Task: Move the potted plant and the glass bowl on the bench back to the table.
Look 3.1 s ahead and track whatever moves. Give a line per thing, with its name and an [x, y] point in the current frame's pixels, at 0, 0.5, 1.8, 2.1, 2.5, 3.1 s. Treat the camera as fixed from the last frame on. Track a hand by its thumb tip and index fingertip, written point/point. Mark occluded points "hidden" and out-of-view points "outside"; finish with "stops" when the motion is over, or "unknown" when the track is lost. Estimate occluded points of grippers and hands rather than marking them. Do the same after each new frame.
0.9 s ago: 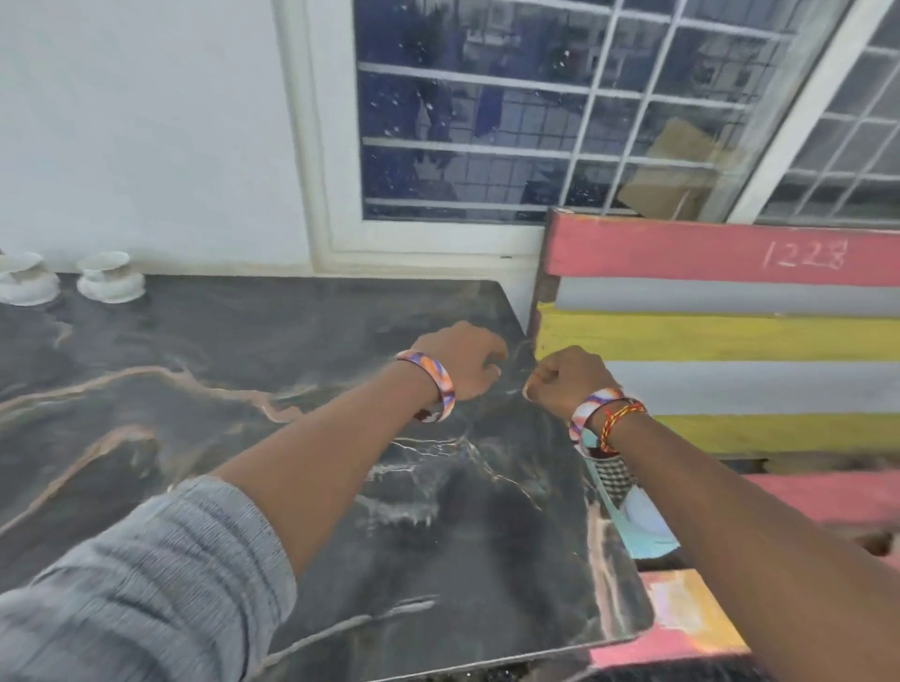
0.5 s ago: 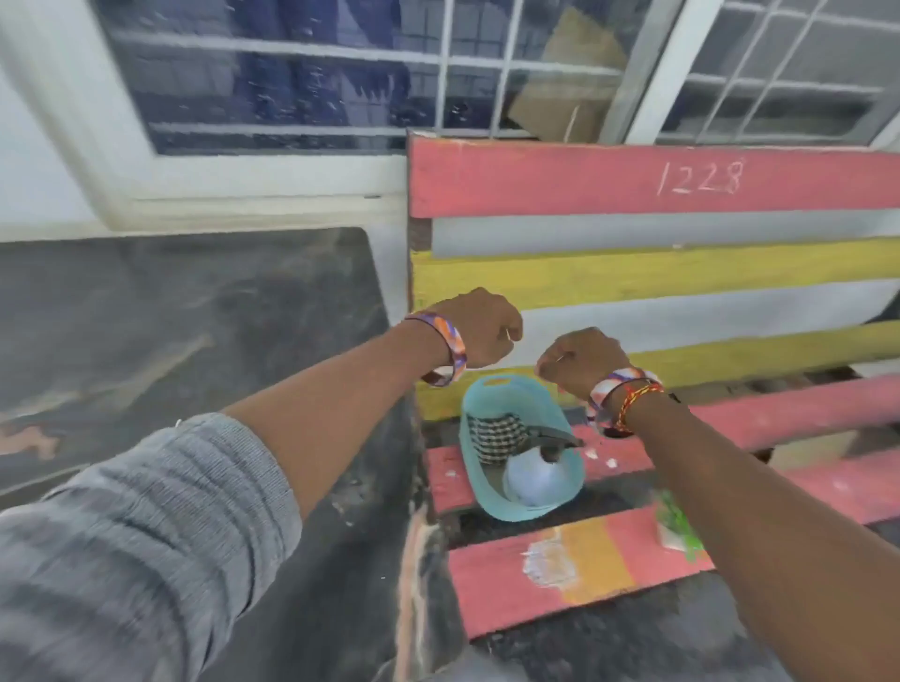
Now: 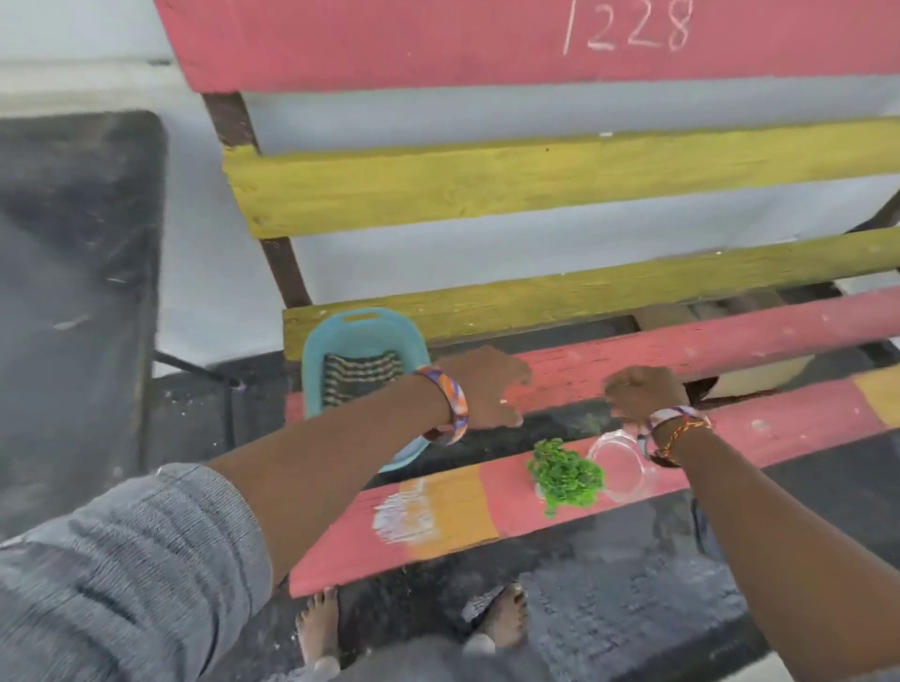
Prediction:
small green plant in white pot: [564, 475] [579, 488] outside outside outside outside
clear glass bowl: [620, 465] [620, 465] [203, 424] [19, 287] [24, 157] [31, 149]
left hand: [495, 418]/[488, 396] [570, 482]/[591, 446] outside outside outside outside
right hand: [609, 390]/[601, 393] [616, 509]/[594, 422] [169, 478]/[178, 332] outside/[40, 204] outside/[35, 111] outside/[42, 101]

